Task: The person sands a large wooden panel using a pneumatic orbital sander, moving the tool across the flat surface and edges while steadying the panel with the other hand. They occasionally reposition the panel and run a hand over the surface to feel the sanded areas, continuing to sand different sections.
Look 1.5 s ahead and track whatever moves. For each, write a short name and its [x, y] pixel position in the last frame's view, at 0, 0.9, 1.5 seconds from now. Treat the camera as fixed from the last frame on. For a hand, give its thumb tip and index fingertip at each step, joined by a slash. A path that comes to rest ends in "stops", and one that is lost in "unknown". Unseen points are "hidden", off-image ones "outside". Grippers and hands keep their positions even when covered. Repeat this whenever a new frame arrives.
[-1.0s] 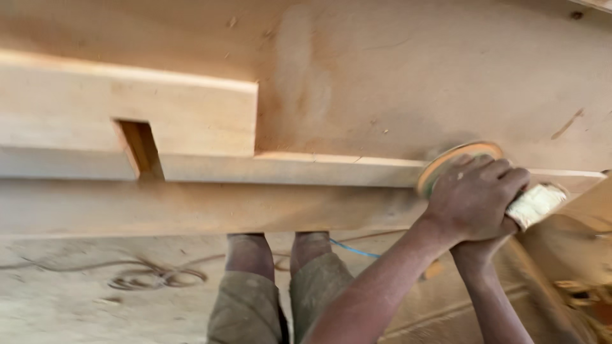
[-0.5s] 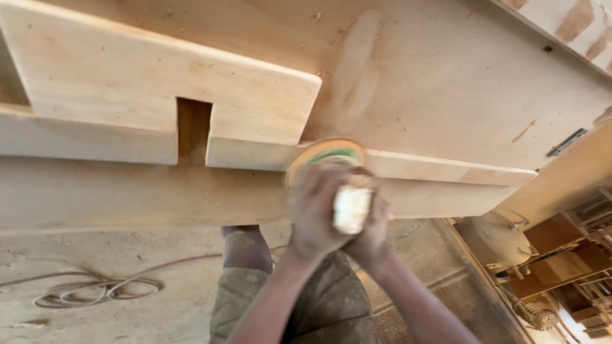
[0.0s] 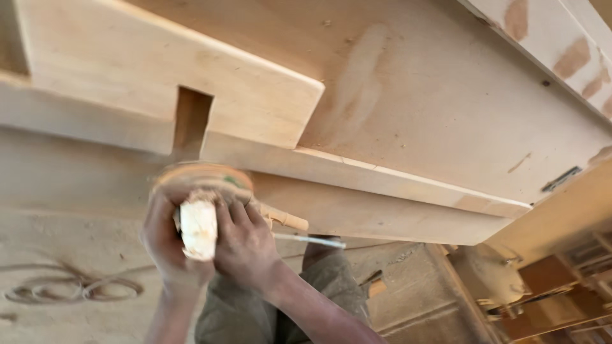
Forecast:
pneumatic orbital sander with blue air hose: [204, 189] [421, 195] [420, 198]
left hand: [209, 214]/[203, 197] [320, 193]/[320, 163] [327, 149]/[319, 144]
right hand: [206, 235]/[204, 200] [397, 209]/[442, 193] [395, 208]/[440, 197]

